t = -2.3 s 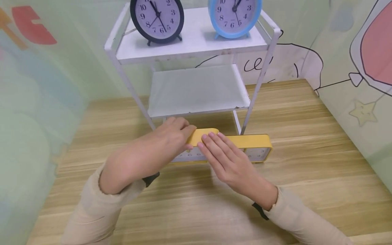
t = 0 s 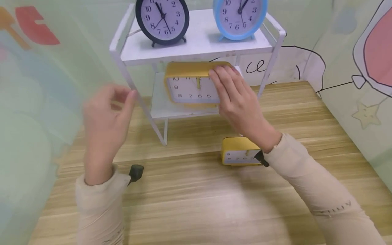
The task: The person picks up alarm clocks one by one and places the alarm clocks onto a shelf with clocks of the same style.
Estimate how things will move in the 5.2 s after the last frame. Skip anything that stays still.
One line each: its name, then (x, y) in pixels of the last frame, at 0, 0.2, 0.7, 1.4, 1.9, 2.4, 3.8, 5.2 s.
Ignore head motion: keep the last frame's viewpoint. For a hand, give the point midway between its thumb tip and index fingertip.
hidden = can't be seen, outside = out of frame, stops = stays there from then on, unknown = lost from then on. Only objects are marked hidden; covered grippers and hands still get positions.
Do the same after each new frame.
yellow rectangular alarm clock: (198, 84) (199, 81) (196, 74) (195, 70) (195, 69) (196, 69) stops
left hand: (128, 94) (130, 96) (137, 100) (140, 104) (140, 104) (139, 105) (140, 105) (148, 123)
right hand: (212, 78) (211, 73) (207, 64) (205, 62) (203, 61) (204, 61) (204, 61) (222, 92)

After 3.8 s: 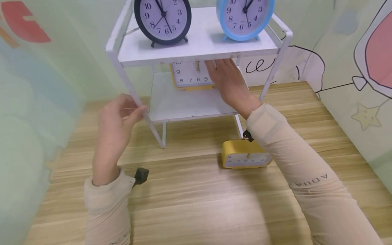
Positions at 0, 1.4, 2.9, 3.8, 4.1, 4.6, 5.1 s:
yellow rectangular alarm clock: (247, 154) (247, 154) (252, 153) (240, 151) (231, 149) (222, 143) (217, 140)
left hand: (139, 107) (148, 127) (223, 147) (210, 142) (200, 140) (187, 134) (182, 131)
right hand: (205, 61) (225, 94) (272, 130) (267, 146) (253, 154) (234, 144) (229, 139)

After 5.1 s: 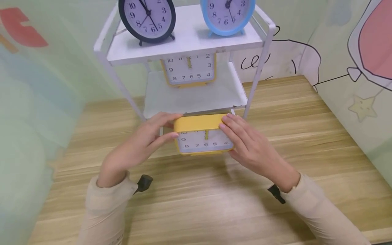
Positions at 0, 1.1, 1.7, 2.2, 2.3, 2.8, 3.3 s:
yellow rectangular alarm clock: (206, 134) (199, 105) (191, 87) (191, 83) stops
left hand: (174, 127) (117, 99) (131, 99) (131, 103) stops
right hand: (220, 134) (216, 105) (208, 85) (204, 82) stops

